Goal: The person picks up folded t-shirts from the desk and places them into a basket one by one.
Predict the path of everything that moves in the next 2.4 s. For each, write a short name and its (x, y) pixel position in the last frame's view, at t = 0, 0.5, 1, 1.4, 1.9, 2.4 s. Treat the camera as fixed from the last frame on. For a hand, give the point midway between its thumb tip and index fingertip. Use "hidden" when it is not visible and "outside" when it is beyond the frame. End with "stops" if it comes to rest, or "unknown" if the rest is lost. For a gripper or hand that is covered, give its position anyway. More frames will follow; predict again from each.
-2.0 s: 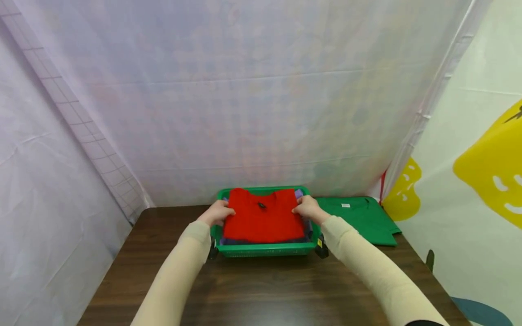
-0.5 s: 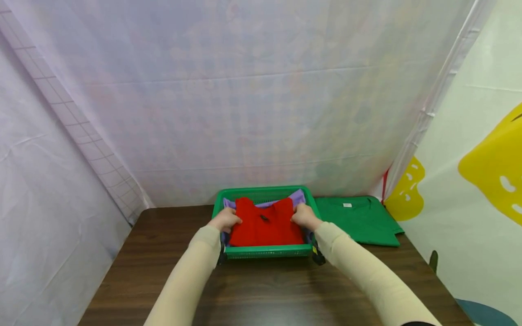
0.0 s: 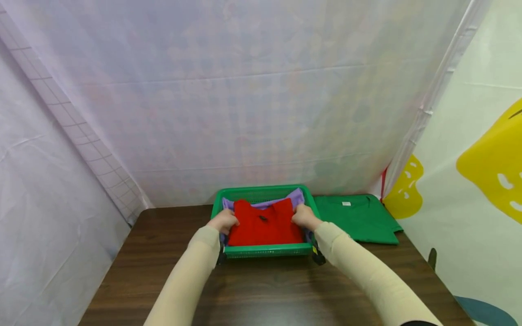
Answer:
left hand: (245, 222) (243, 221) (244, 209) (251, 212) stops
right hand: (304, 216) (302, 215) (295, 206) (293, 207) (293, 210) (299, 206)

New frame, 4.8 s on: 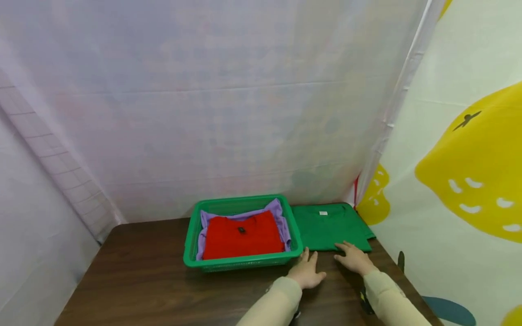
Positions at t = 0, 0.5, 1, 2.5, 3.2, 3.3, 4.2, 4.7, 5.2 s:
left hand: (327, 260) (321, 258) (324, 263) (328, 282) (329, 277) (331, 274) (332, 274) (334, 280) (334, 287)
right hand: (341, 248) (341, 248) (342, 250) (347, 265) (349, 258) (349, 254) (344, 250) (347, 255) (348, 261)

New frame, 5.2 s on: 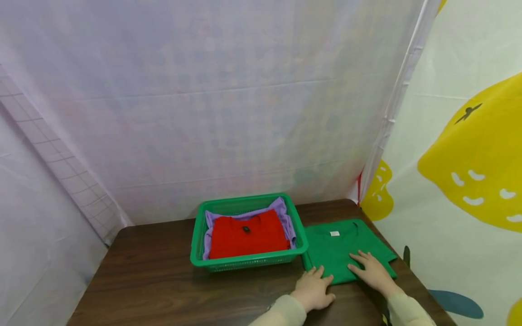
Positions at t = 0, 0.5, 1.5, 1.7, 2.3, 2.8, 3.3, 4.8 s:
left hand: (340, 283) (342, 290) (343, 288) (345, 283) (351, 285) (351, 289) (352, 294) (355, 311)

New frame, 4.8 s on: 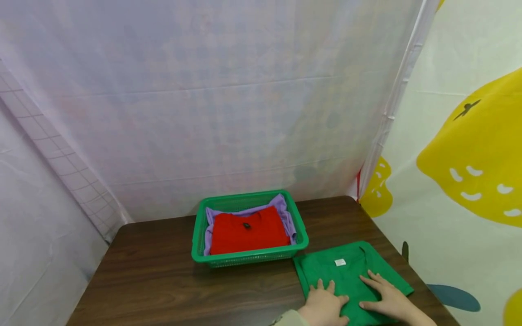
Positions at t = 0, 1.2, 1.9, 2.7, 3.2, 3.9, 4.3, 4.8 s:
left hand: (355, 306) (350, 310) (344, 312) (336, 314) (326, 317) (314, 318) (308, 320) (299, 321)
right hand: (364, 285) (361, 292) (357, 296) (348, 300) (341, 301) (334, 304) (329, 304) (320, 305)

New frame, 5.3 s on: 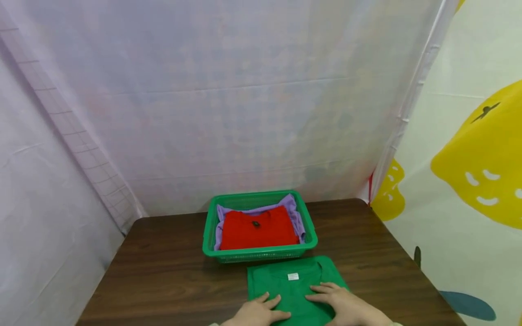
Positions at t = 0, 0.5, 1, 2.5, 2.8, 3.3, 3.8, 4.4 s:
left hand: (295, 320) (283, 321) (274, 323) (247, 290) (241, 290) (237, 288) (237, 292) (239, 294)
right hand: (316, 308) (305, 310) (296, 311) (310, 289) (317, 286) (315, 282) (312, 284) (312, 279)

